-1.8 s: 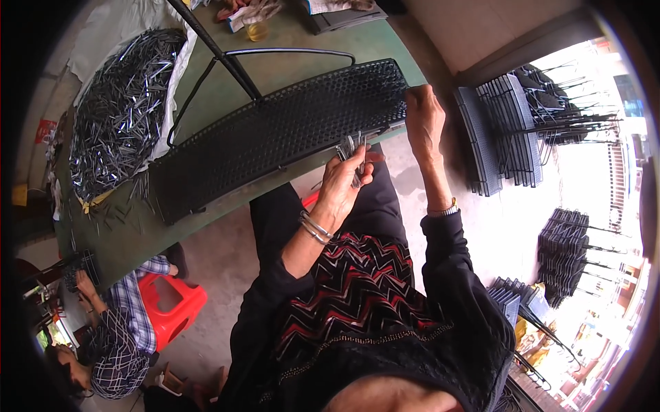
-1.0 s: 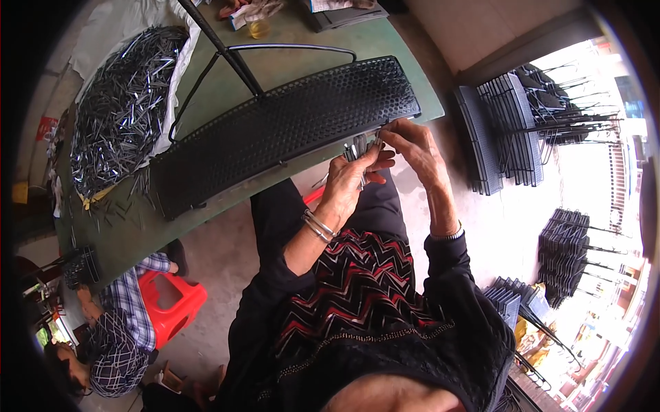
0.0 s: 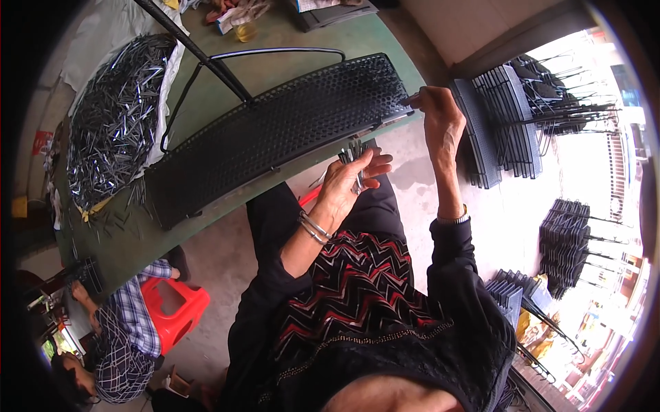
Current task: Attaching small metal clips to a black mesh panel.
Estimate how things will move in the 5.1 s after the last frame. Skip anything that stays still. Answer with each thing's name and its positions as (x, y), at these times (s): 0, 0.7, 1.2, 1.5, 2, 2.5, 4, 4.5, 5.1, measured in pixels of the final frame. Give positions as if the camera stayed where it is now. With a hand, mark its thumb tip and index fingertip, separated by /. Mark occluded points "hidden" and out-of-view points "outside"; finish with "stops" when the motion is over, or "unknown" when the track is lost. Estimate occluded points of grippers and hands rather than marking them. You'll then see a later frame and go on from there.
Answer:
right hand: (424, 94)/(421, 93) (416, 89)/(417, 87) (405, 92)/(406, 89) (403, 87)/(403, 83) (403, 89)/(402, 85) (411, 93)/(413, 92) (407, 93)/(410, 95) (417, 110)/(419, 107) (381, 146)/(379, 150)

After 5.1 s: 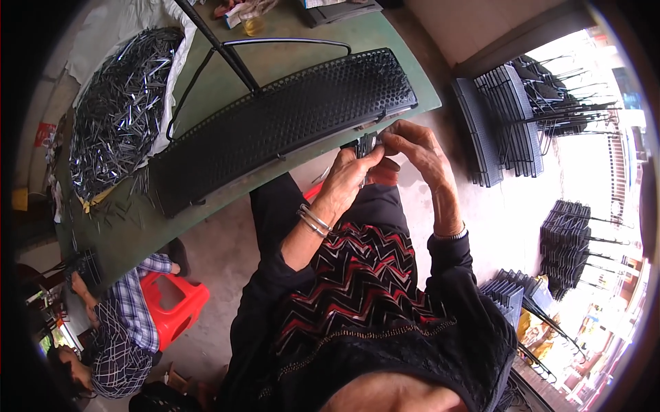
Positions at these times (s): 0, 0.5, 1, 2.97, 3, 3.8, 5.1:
bunch of small metal clips: (364, 146) (344, 137) (343, 138) (336, 132) (336, 132) (342, 140) (344, 142)
left hand: (382, 147)/(390, 150) (357, 127)/(363, 134) (349, 129)/(360, 133) (353, 126)/(360, 128) (354, 126)/(361, 128) (349, 130)/(361, 130) (353, 130)/(364, 133)
right hand: (387, 136)/(384, 140) (413, 79)/(411, 77) (385, 63)/(386, 59) (361, 112)/(364, 117) (361, 112)/(364, 117) (382, 60)/(383, 61) (397, 69)/(399, 69)

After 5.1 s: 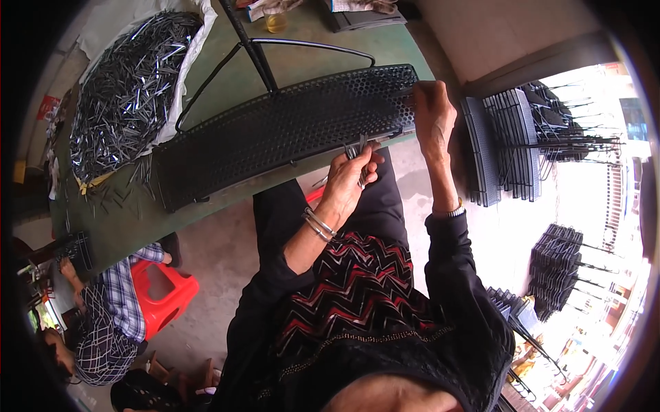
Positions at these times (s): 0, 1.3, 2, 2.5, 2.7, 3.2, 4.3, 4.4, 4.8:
bunch of small metal clips: (357, 154) (358, 154) (363, 156) (358, 159) (357, 158) (363, 149) (370, 155) stops
left hand: (368, 143)/(377, 147) (371, 144)/(377, 148) (378, 148)/(388, 156) (365, 143)/(376, 149) (366, 146)/(375, 153) (373, 147)/(383, 155) (384, 151)/(386, 168) (385, 153)/(392, 163) (385, 152)/(378, 170)
right hand: (418, 88)/(419, 88) (380, 142)/(378, 141) (386, 139)/(385, 142) (425, 93)/(423, 94) (423, 94)/(422, 95) (413, 97)/(415, 91) (397, 134)/(394, 139) (397, 135)/(395, 139) (396, 142)/(395, 141)

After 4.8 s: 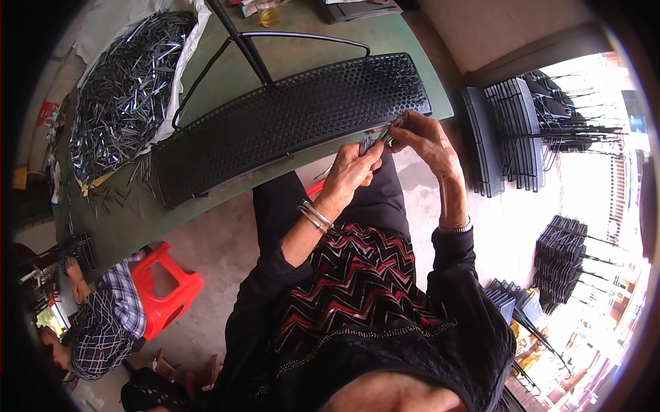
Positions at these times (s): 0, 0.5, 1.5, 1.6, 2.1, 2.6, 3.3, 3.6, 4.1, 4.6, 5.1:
small metal clip: (387, 133) (389, 137) (397, 135) (415, 113) (416, 98) hidden hidden hidden hidden hidden hidden
left hand: (383, 141)/(377, 160) (382, 151)/(381, 165) (387, 149)/(392, 159) (382, 139)/(382, 152) (368, 138)/(379, 149) (368, 136)/(378, 148) (370, 135)/(378, 148) (373, 138)/(386, 146) (382, 141)/(393, 149) (372, 143)/(377, 153) (380, 142)/(391, 149)
right hand: (394, 131)/(393, 131) (395, 132)/(393, 133) (405, 130)/(403, 130) (425, 112)/(423, 112) (428, 91)/(430, 92) (420, 90)/(423, 89) (413, 92)/(415, 90) (418, 90)/(420, 86) (417, 93)/(422, 88) (431, 113)/(430, 110) (440, 102)/(441, 98)

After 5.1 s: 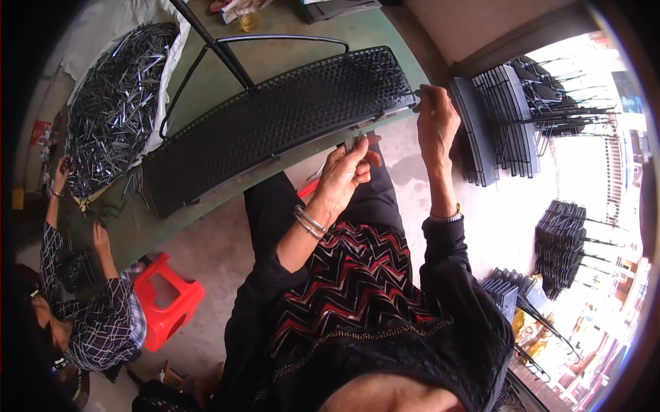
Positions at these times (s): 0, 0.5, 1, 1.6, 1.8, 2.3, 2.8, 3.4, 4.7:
bunch of small metal clips: (353, 143) (356, 140) (359, 145) (343, 140) (338, 138) (351, 135) (351, 134) (354, 132) (363, 141)
left hand: (365, 136)/(377, 143) (369, 137)/(379, 143) (375, 145)/(381, 148) (358, 137)/(367, 145) (348, 132)/(360, 139) (362, 134)/(371, 144) (356, 134)/(370, 139) (362, 132)/(373, 139) (370, 139)/(385, 149)
right hand: (425, 93)/(425, 88) (400, 91)/(403, 83) (380, 138)/(378, 139) (413, 92)/(411, 90) (410, 78)/(409, 75) (394, 77)/(394, 73) (387, 82)/(388, 75) (373, 127)/(374, 127) (377, 131)/(374, 133)

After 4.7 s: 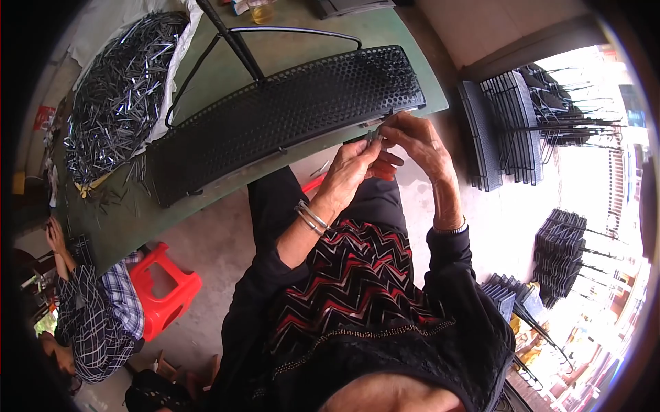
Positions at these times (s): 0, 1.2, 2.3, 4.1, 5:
left hand: (379, 138)/(393, 148) (382, 137)/(395, 145) (378, 130)/(396, 135) (372, 163)/(377, 171) (373, 169)/(376, 169)
right hand: (385, 130)/(382, 132) (418, 86)/(419, 85) (397, 148)/(393, 136) (413, 95)/(413, 89) (409, 95)/(409, 87)

